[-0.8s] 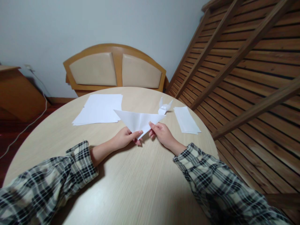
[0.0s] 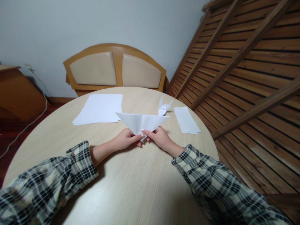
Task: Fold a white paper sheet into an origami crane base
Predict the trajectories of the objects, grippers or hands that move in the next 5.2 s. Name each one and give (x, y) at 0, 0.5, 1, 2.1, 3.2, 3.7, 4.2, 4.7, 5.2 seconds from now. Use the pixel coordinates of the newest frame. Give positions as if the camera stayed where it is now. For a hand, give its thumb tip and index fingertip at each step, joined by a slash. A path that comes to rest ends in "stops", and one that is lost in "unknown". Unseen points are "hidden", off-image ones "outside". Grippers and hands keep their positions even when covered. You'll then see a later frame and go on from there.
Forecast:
left hand: (145, 136)/(144, 141) (141, 129)/(137, 145) (144, 131)/(139, 140) (139, 125)/(132, 139) (129, 118)/(127, 133) (127, 117)/(130, 131) (142, 131)/(136, 138) (136, 124)/(129, 138) (122, 113)/(122, 127)

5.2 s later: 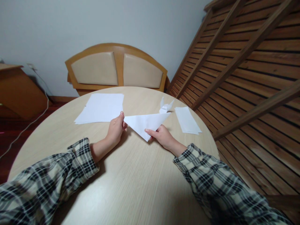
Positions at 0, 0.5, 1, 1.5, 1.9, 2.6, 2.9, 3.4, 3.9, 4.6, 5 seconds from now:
folded white paper: (146, 124) (149, 120) (145, 117) (144, 113) (143, 119) (147, 130) (147, 131) (145, 129) (146, 130) (147, 123) (150, 124)
left hand: (124, 112)/(123, 126) (141, 126)/(138, 137) (140, 126)/(139, 129) (136, 121)/(135, 122) (134, 119)/(132, 123) (138, 126)/(137, 131) (138, 126)/(136, 131) (137, 124)/(135, 127) (137, 123)/(140, 122) (150, 142)/(141, 114) (145, 139)/(141, 114)
right hand: (144, 131)/(145, 133) (146, 126)/(148, 130) (147, 125)/(147, 132) (153, 125)/(146, 129) (160, 118)/(149, 125) (152, 127)/(144, 123) (152, 128)/(145, 124) (152, 123)/(147, 123) (148, 129)/(147, 126) (148, 131)/(147, 126) (144, 133)/(140, 125)

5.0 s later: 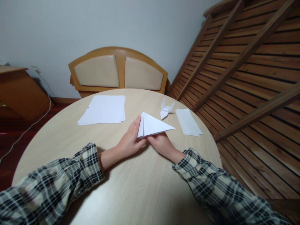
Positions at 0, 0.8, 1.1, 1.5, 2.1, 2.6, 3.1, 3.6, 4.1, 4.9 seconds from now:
folded white paper: (151, 126) (150, 130) (144, 133) (143, 129) (146, 127) (144, 122) (140, 110) (142, 115) (139, 118) (146, 122)
left hand: (146, 140)/(143, 116) (140, 133)/(145, 116) (143, 130)/(144, 114) (142, 128)/(143, 116) (139, 129)/(146, 121) (142, 122)/(143, 121) (140, 116)/(140, 115) (137, 114)/(138, 115) (133, 115)/(134, 114) (139, 122)/(143, 120)
right hand: (145, 135)/(142, 126) (145, 135)/(150, 116) (148, 132)/(149, 116) (149, 133)/(152, 114) (155, 129)/(151, 115) (151, 122)/(148, 112) (146, 116)/(145, 109) (149, 117)/(147, 110) (150, 117)/(146, 110) (152, 118)/(149, 114)

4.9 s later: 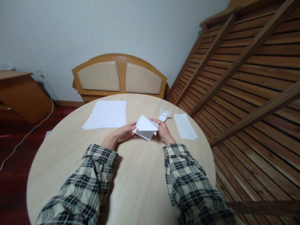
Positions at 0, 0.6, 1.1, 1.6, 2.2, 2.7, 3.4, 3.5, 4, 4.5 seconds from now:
folded white paper: (146, 128) (144, 134) (145, 135) (145, 135) (143, 136) (144, 135) (143, 135) (143, 135) (141, 138) (141, 142)
left hand: (139, 127)/(143, 126) (141, 121)/(136, 129) (141, 123)/(138, 130) (142, 124)/(139, 130) (139, 123)/(137, 128) (142, 124)/(140, 129) (142, 125)/(139, 128) (142, 125)/(139, 128) (140, 124)/(138, 129) (143, 127)/(139, 132)
right hand: (152, 123)/(149, 119) (148, 128)/(144, 125) (149, 129)/(145, 126) (149, 128)/(146, 126) (149, 129)/(145, 127) (150, 129)/(146, 126) (151, 130)/(145, 127) (151, 130)/(145, 127) (154, 122)/(146, 123) (144, 130)/(145, 134)

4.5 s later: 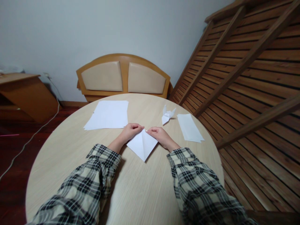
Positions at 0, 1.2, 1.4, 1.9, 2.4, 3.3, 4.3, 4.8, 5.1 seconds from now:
folded white paper: (143, 144) (145, 137) (148, 133) (148, 133) (149, 130) (146, 136) (144, 138) stops
left hand: (145, 128)/(141, 133) (144, 126)/(142, 129) (145, 128)/(143, 131) (145, 127)/(143, 131) (144, 125)/(142, 129) (143, 125)/(142, 129) (142, 123)/(141, 129) stops
right hand: (146, 131)/(147, 135) (149, 128)/(149, 131) (152, 125)/(152, 128) (151, 126)/(151, 127) (153, 124)/(153, 125) (149, 128)/(149, 129) (147, 130)/(147, 131) (150, 127)/(149, 130) (150, 127)/(150, 130)

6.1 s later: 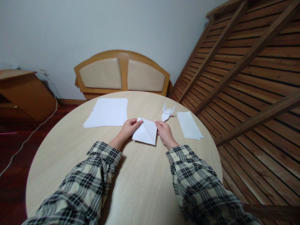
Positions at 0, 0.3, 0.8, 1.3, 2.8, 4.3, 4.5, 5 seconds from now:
folded white paper: (145, 131) (144, 129) (145, 126) (142, 122) (149, 122) (142, 120) (140, 126) (141, 129)
left hand: (143, 121)/(140, 127) (141, 120)/(140, 124) (142, 121)/(141, 123) (140, 120)/(139, 119) (143, 123)/(141, 127) (136, 116)/(135, 118) (136, 116)/(136, 118) (138, 118)/(138, 120)
right hand: (154, 120)/(153, 126) (152, 121)/(154, 127) (149, 124)/(149, 128) (147, 127)/(148, 129) (161, 117)/(160, 121) (148, 126)/(148, 129) (155, 120)/(149, 126) (153, 122)/(149, 128)

